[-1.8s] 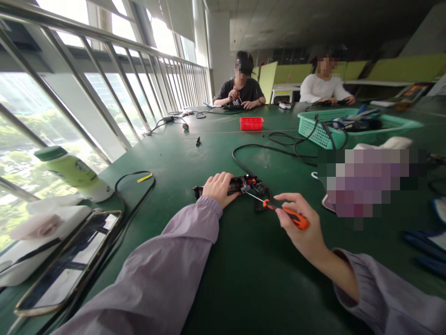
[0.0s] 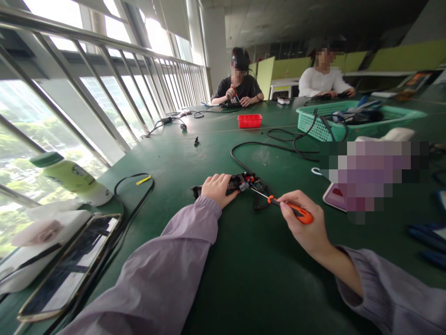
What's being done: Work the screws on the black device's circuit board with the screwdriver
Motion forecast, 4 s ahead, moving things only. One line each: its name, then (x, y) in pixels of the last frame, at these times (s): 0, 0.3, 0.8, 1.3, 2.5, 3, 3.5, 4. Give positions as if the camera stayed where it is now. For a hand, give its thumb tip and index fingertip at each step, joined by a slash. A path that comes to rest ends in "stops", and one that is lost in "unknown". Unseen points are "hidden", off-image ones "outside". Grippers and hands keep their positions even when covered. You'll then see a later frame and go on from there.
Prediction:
orange and black screwdriver: (281, 205) (281, 203) (281, 202) (281, 194) (282, 200) (283, 196) (283, 200) (282, 202)
right hand: (282, 205)/(281, 206) (282, 205)/(281, 205) (280, 203)/(284, 195) (282, 205)/(291, 190) (290, 201)/(289, 195) (288, 204)/(294, 190) (285, 203)/(295, 189) (282, 206)/(286, 194)

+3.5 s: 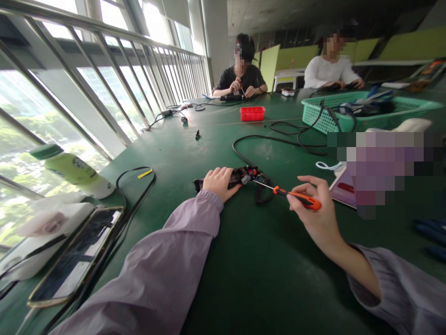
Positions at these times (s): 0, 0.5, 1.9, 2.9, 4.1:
right hand: (289, 196)/(299, 183) (285, 200)/(290, 188) (317, 180)/(286, 174) (296, 198)/(297, 185) (299, 194)/(294, 190)

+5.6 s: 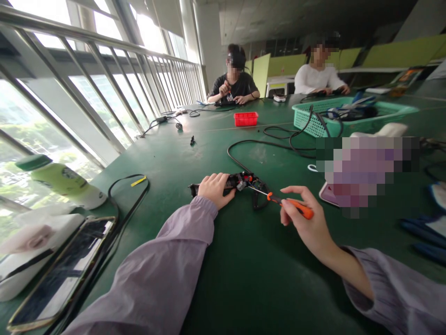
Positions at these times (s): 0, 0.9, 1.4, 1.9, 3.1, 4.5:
orange and black screwdriver: (279, 201) (280, 200) (263, 223) (260, 226) (277, 198) (269, 203)
black corded device with exposed circuit board: (224, 183) (224, 184) (223, 185) (167, 177) (228, 182) (226, 180)
left hand: (234, 189)/(229, 179) (234, 189)/(229, 180) (231, 190)/(227, 179) (178, 178)/(172, 169) (233, 187)/(232, 177) (228, 203)/(233, 201)
right hand: (282, 202)/(283, 194) (281, 205)/(291, 187) (263, 240)/(252, 228) (264, 242)/(251, 232) (270, 210)/(268, 197) (267, 217)/(260, 203)

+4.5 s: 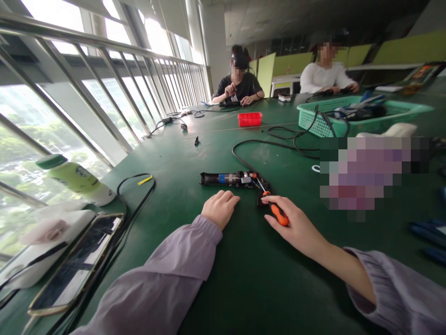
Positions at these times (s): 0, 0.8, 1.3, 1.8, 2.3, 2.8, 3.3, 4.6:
orange and black screwdriver: (272, 203) (273, 205) (274, 204) (277, 203) (282, 199) (282, 198) (284, 198) (278, 207)
left hand: (231, 202)/(236, 200) (237, 203)/(233, 200) (234, 190)/(236, 190) (242, 182)/(244, 182) (248, 204)/(252, 204) (249, 183)/(251, 179) (252, 184)/(254, 180) (241, 191)/(232, 180)
right hand: (269, 217)/(262, 203) (269, 215)/(264, 205) (272, 213)/(266, 204) (275, 211)/(273, 199) (280, 208)/(283, 197) (280, 207)/(283, 195) (283, 205)/(284, 195) (283, 211)/(278, 207)

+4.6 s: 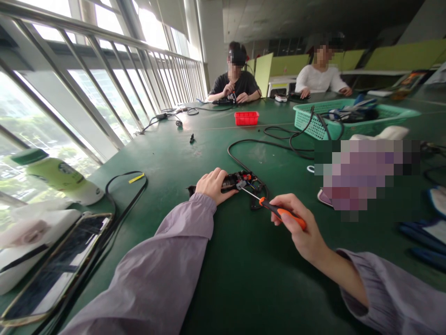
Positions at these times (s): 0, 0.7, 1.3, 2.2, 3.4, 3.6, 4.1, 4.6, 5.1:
right hand: (279, 213)/(274, 208) (279, 210)/(283, 200) (279, 208)/(280, 197) (280, 209)/(285, 196) (280, 210)/(287, 193) (279, 210)/(283, 197) (280, 210)/(286, 194) (277, 211)/(278, 198) (277, 213)/(284, 194)

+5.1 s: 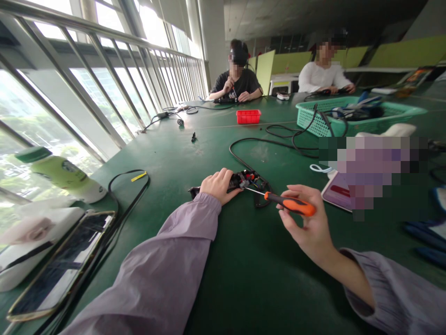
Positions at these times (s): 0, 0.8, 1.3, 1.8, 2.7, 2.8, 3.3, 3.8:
orange and black screwdriver: (279, 199) (279, 206) (278, 200) (279, 206) (278, 200) (278, 204) (263, 158) (260, 157)
right hand: (281, 211)/(288, 192) (278, 211)/(281, 197) (279, 211)/(285, 194) (282, 209)/(282, 195) (281, 209)/(285, 195) (284, 208)/(283, 196) (257, 145)/(268, 156) (261, 145)/(261, 145)

